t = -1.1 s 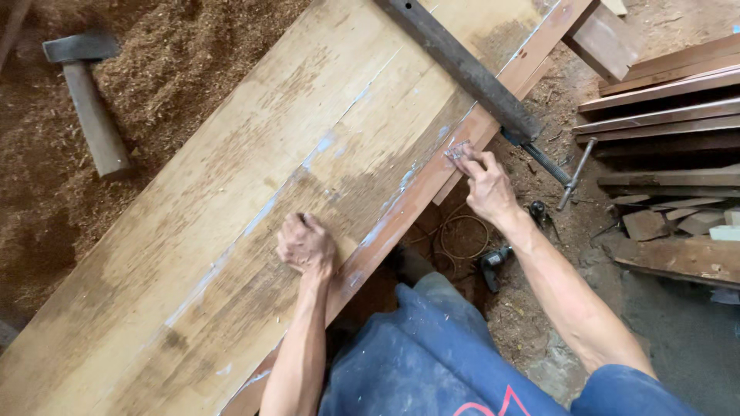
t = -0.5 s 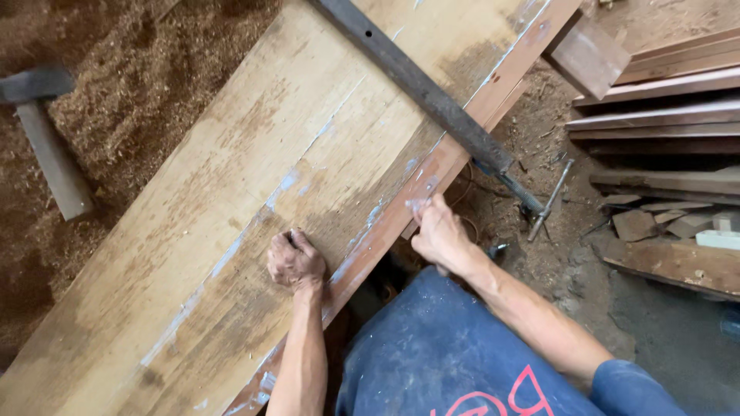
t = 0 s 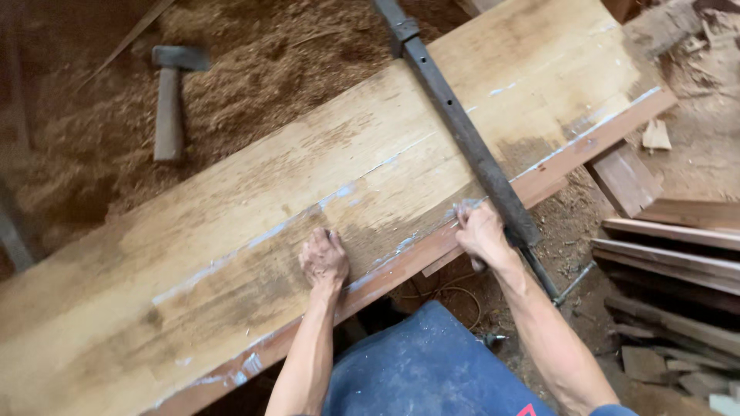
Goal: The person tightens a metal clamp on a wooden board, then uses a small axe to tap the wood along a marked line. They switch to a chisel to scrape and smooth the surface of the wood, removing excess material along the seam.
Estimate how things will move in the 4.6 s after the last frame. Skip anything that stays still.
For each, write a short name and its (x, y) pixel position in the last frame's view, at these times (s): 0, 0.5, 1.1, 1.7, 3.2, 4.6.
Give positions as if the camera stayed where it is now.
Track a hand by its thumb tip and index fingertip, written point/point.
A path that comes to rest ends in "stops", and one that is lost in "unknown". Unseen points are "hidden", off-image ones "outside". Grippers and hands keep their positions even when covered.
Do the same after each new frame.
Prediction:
metal scraper with dark handle: (469, 229) (373, 215) (278, 326) outside (295, 325) (161, 326)
left hand: (336, 231)/(327, 233) (296, 256)/(270, 252) (206, 369)/(205, 359) outside outside (133, 369)/(106, 383)
right hand: (460, 226)/(453, 217) (359, 213)/(356, 204) (253, 334)/(245, 317) outside (315, 336)/(300, 342) (143, 335)/(146, 317)

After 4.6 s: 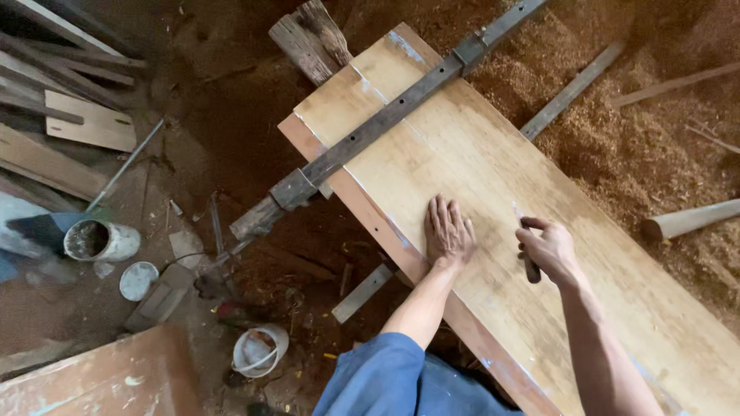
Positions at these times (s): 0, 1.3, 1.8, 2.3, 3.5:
metal scraper with dark handle: (526, 243) (541, 287) (605, 365) outside (677, 300)
left hand: (468, 220)/(451, 200) (450, 211)/(446, 200) (445, 203)/(437, 195) unknown
right hand: (520, 232)/(523, 223) (529, 270)/(529, 274) (611, 342)/(605, 346) (639, 410)/(626, 397) (669, 298)/(675, 276)

